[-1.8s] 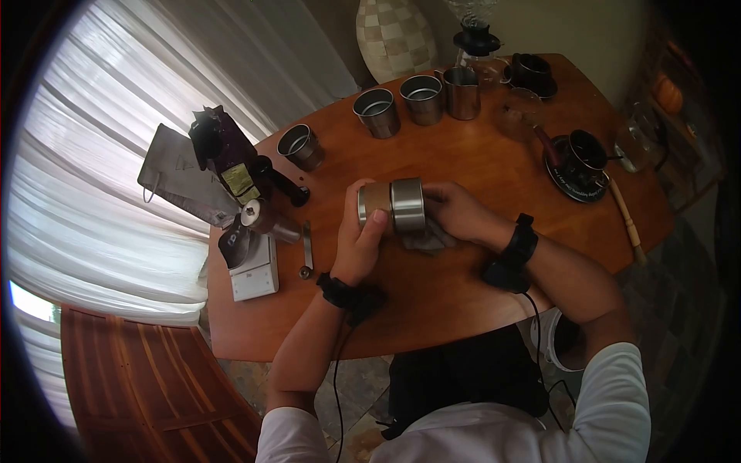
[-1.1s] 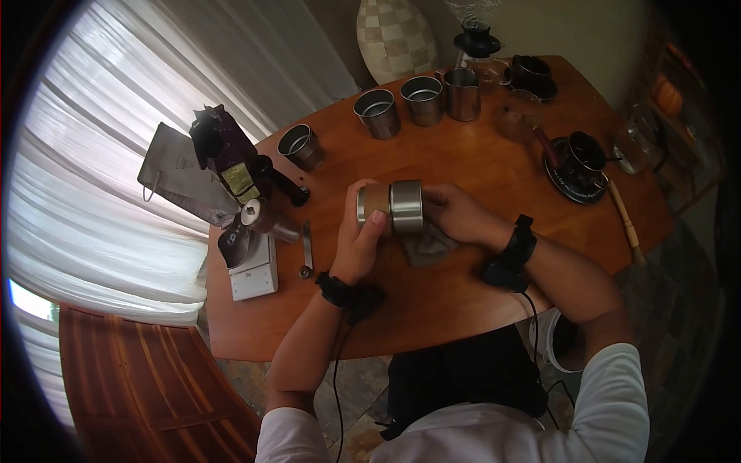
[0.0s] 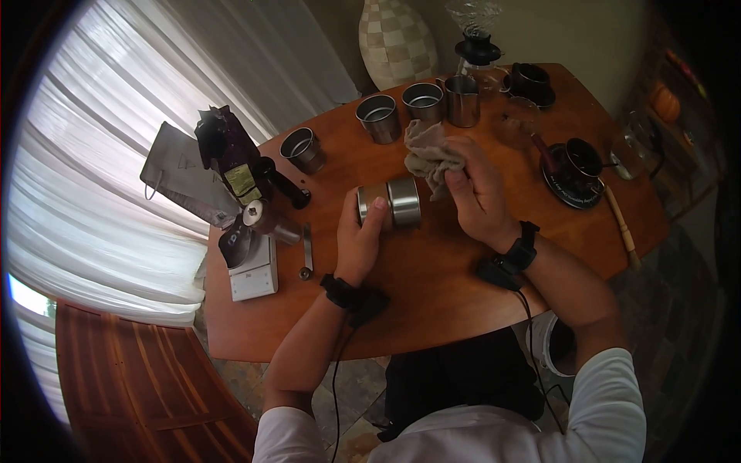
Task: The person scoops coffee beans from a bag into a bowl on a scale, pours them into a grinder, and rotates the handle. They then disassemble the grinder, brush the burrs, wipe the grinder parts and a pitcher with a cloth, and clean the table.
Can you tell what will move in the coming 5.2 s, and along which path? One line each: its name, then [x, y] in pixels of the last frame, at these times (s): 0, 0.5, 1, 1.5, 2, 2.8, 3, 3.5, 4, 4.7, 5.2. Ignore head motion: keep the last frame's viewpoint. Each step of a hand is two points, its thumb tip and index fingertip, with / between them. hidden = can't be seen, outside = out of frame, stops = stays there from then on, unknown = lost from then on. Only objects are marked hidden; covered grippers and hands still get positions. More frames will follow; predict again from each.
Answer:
steel cup with tan sleeve: [389, 203] [408, 222] [386, 208] [397, 207] [379, 192] [396, 209] [387, 213] [382, 210] [386, 211] [410, 218] [401, 214]
grey cleaning cloth: [432, 157] [408, 182] [417, 244] [421, 176] [425, 195] [410, 182] [392, 189] [383, 189] [384, 189] [425, 218] [416, 190]
left hand: [378, 200]/[375, 192] [407, 230]/[390, 192] [370, 202]/[374, 189] [376, 199]/[399, 192] [384, 206]/[361, 171] [418, 232]/[389, 179] [414, 231]/[386, 181] [408, 226]/[378, 180] [410, 228]/[386, 188] [422, 242]/[400, 190] [417, 236]/[391, 185]
right hand: [445, 167]/[433, 149] [424, 168]/[403, 195] [406, 203]/[403, 214] [433, 194]/[420, 175] [415, 196]/[419, 185] [418, 186]/[401, 174] [411, 207]/[392, 184] [407, 219]/[386, 181] [406, 213]/[386, 180] [410, 196]/[396, 187] [417, 183]/[405, 183]

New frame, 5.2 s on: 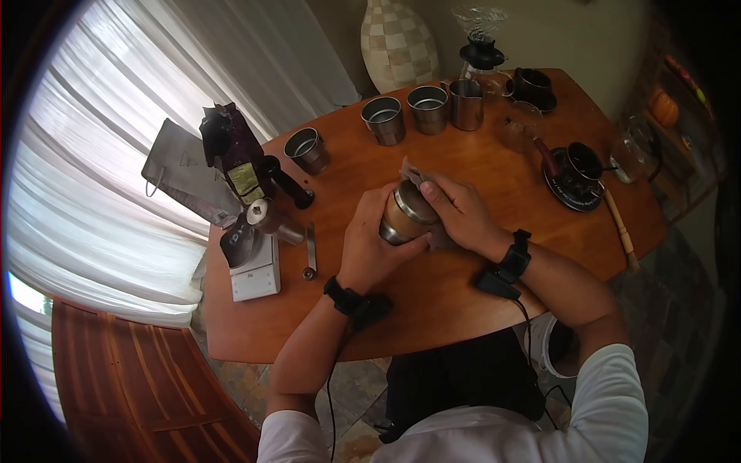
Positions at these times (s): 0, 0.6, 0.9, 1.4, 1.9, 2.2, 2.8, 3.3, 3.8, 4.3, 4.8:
steel cup with tan sleeve: [408, 214] [421, 250] [427, 255] [423, 242] [424, 239] [425, 252] [392, 200] [383, 187] [349, 154] [339, 145] [338, 131]
grey cleaning cloth: [423, 191] [410, 212] [422, 214] [409, 221] [414, 193] [408, 223] [432, 225] [415, 210] [393, 168] [373, 175] [346, 174]
left hand: [423, 236]/[398, 185] [425, 244]/[429, 222] [429, 246]/[436, 228] [421, 231]/[433, 222] [424, 233]/[435, 224] [423, 240]/[430, 221] [363, 195]/[395, 188] [342, 192]/[379, 178] [338, 191]/[353, 184] [334, 191]/[338, 187] [337, 193]/[338, 187]
right hand: [424, 184]/[411, 184] [415, 243]/[410, 220] [419, 247]/[426, 225] [412, 233]/[398, 204] [422, 196]/[408, 199] [416, 224]/[403, 207] [414, 212]/[415, 195] [387, 183]/[381, 168] [362, 139]/[366, 146] [337, 152]/[342, 143] [309, 162]/[308, 147]

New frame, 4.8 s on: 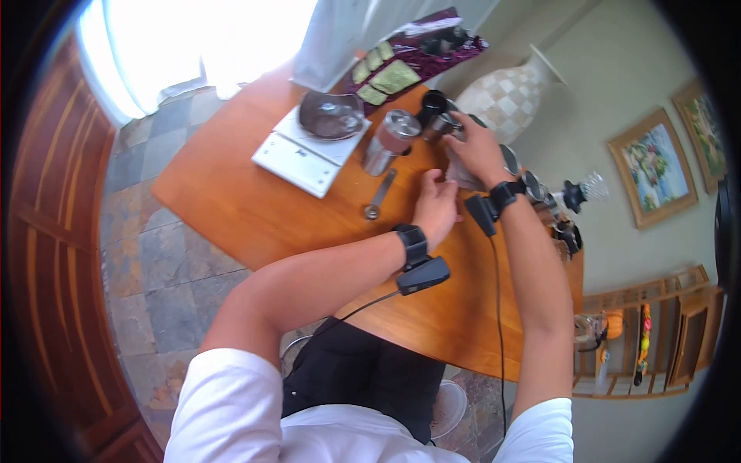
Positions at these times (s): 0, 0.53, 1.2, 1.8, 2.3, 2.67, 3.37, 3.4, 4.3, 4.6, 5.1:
steel cup with dark brown sleeve: [443, 130] [466, 174] [470, 218] [460, 203] [460, 210] [457, 216] [461, 227] [463, 227] [476, 217] [459, 215] [453, 234]
grey cleaning cloth: [460, 171] [490, 227] [525, 249] [500, 220] [508, 222] [472, 255] [472, 265] [476, 265] [500, 272] [508, 247] [520, 225]
left hand: [453, 181]/[443, 172] [459, 168]/[453, 171] [481, 189]/[486, 213] [474, 181]/[484, 203] [481, 186]/[484, 209] [485, 203]/[473, 209] [491, 214]/[483, 211] [492, 217]/[484, 210] [499, 226]/[496, 200] [482, 189]/[485, 214] [481, 201]/[480, 221]
right hand: [450, 134]/[455, 123] [487, 194]/[487, 189] [554, 232]/[541, 227] [491, 246]/[505, 222] [473, 258]/[494, 226] [467, 264]/[465, 238] [464, 269]/[462, 247] [471, 270]/[468, 246] [503, 256]/[494, 232] [508, 254]/[504, 234] [498, 251]/[511, 227]

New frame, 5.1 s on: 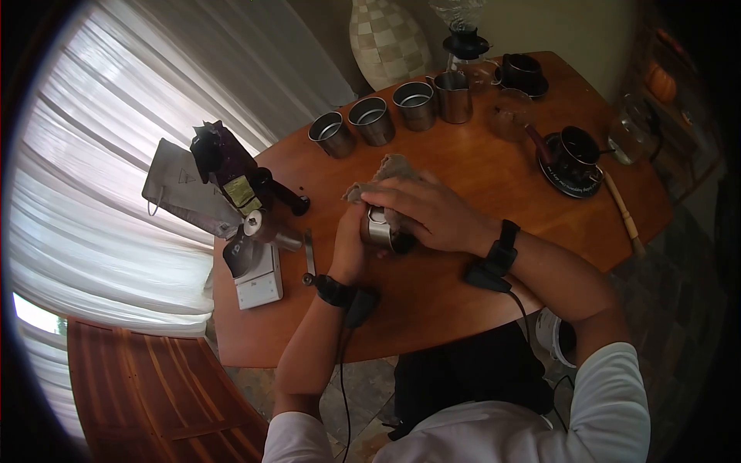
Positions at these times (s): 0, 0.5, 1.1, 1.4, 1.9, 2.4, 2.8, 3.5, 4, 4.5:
steel cup with dark brown sleeve: [383, 226] [391, 215] [396, 227] [394, 221] [394, 226] [395, 231] [364, 213] [348, 203] [378, 215] [356, 201]
grey cleaning cloth: [384, 177] [415, 190] [413, 259] [397, 197] [418, 261] [391, 197] [411, 219] [368, 207] [419, 218] [409, 178]
left hand: [348, 196]/[378, 201] [379, 211]/[378, 191] [380, 223]/[376, 198] [365, 201]/[382, 203] [379, 229]/[372, 196] [362, 201]/[393, 217] [324, 207]/[351, 193] [314, 194]/[359, 186] [358, 213]/[362, 193] [316, 196]/[351, 193]
right hand: [397, 218]/[369, 197] [405, 209]/[391, 197] [405, 220]/[394, 220] [409, 205]/[391, 186] [405, 224]/[396, 226] [409, 205]/[391, 189] [400, 198]/[388, 205] [385, 244]/[367, 182] [395, 253]/[381, 236] [413, 159]/[409, 184]

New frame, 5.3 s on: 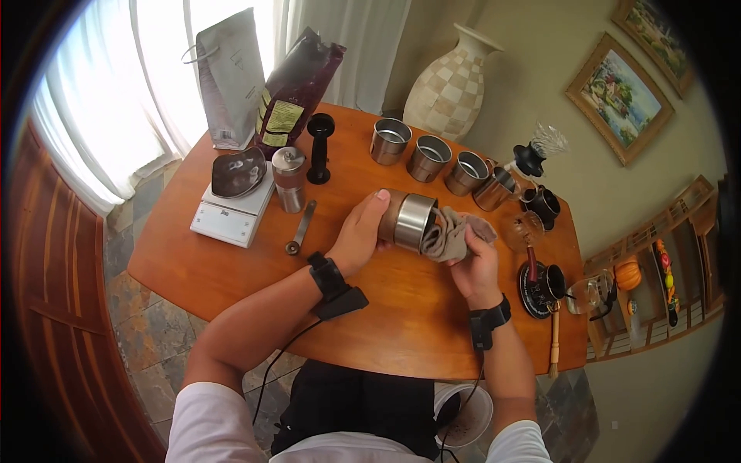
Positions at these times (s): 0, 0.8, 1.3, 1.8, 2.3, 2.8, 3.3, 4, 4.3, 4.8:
steel cup with dark brown sleeve: [408, 220] [352, 137] [336, 133] [342, 137] stops
grey cleaning cloth: [454, 234] [363, 174] [349, 172] [470, 309] [477, 313] [491, 334] [475, 231] [521, 341] [399, 326] [470, 294]
left hand: [381, 195]/[396, 212] [356, 186]/[365, 199] [352, 183]/[364, 197] [363, 183]/[374, 196] [371, 186]/[382, 199] [381, 192]/[389, 206] [382, 194]/[390, 208] [386, 194]/[392, 208] [404, 198]/[408, 208] [209, 256]/[210, 254]
right hand: [463, 226]/[452, 213] [358, 147]/[362, 144] [343, 143]/[345, 135] [462, 267]/[460, 261] [475, 329]/[493, 306] [481, 369]/[502, 337] [466, 243]/[486, 226] [507, 357]/[529, 337] [393, 357]/[412, 319] [460, 314]/[475, 281]

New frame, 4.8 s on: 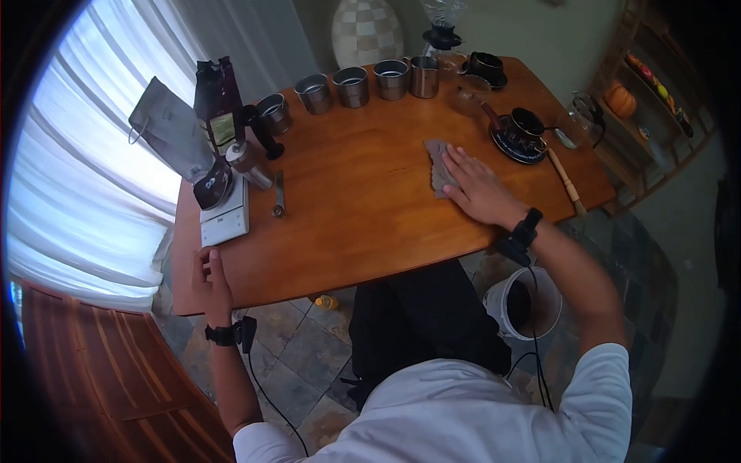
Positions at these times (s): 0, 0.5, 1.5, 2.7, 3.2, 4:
grey cleaning cloth: [441, 168] [312, 234] [351, 257] [296, 179] [289, 273] [309, 260]
left hand: [216, 251]/[218, 251] [185, 264]/[173, 252] [170, 261]/[181, 268] [173, 259]/[178, 275] stops
right hand: [442, 190]/[441, 156] [327, 247]/[313, 211] [371, 276]/[358, 244] [310, 194]/[301, 170] [320, 276]/[294, 259] [347, 261]/[318, 259]

